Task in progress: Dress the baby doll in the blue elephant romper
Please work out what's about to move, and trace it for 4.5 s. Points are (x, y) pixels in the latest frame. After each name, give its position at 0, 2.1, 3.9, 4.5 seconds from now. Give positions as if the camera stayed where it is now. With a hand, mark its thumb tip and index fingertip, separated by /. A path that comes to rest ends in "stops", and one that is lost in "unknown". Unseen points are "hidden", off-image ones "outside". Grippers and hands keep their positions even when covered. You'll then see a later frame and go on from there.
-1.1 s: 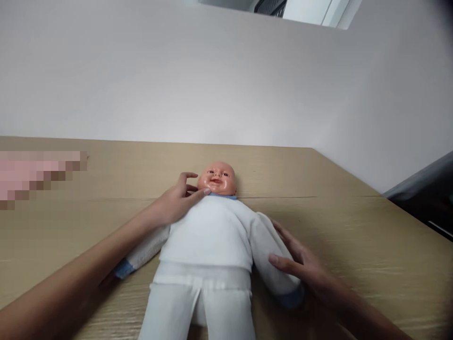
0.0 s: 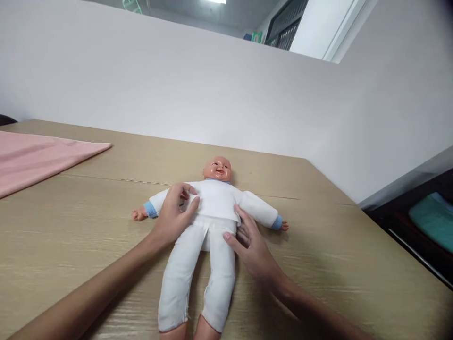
baby doll in white clothes: (211, 216) (215, 208) (216, 250) (216, 250)
left hand: (195, 198)/(192, 197) (188, 220)/(183, 217) outside unknown
right hand: (226, 233)/(233, 208) (235, 225)/(246, 216) outside unknown

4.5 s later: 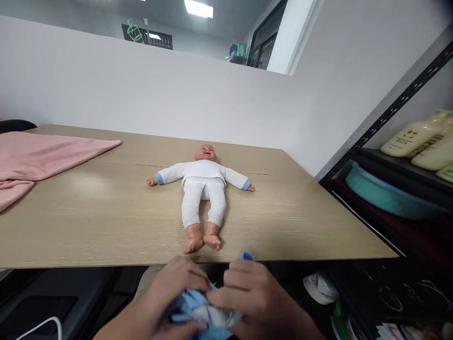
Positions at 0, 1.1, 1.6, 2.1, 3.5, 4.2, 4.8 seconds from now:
blue elephant romper: (205, 310) (198, 265) (193, 266) (205, 265) (205, 254) (211, 266) (201, 253)
left hand: (199, 321)/(209, 292) (195, 230)/(199, 220) (201, 239)/(203, 225) (199, 233)/(204, 227) (193, 243)/(200, 232) unknown
right hand: (213, 309)/(208, 308) (210, 281)/(216, 250) (205, 270)/(220, 250) unknown

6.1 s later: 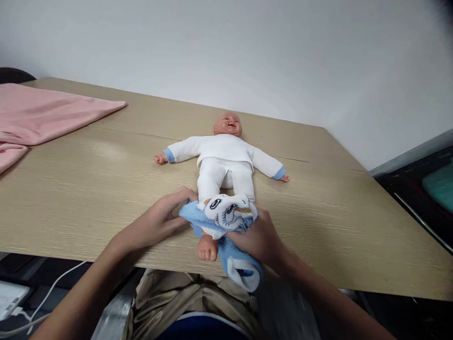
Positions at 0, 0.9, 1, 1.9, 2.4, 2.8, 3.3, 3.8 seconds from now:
blue elephant romper: (226, 230) (221, 223) (220, 223) (233, 240) (238, 237) (237, 234) (248, 237) (250, 231)
left hand: (196, 213)/(199, 211) (193, 218)/(194, 210) (191, 206)/(192, 206) (236, 216)/(239, 201) (235, 218)/(238, 213) (247, 199)/(248, 198) (225, 267)/(237, 245) (246, 225)/(245, 218)
right hand: (224, 222)/(222, 220) (224, 229)/(220, 210) (224, 221)/(229, 216) unknown

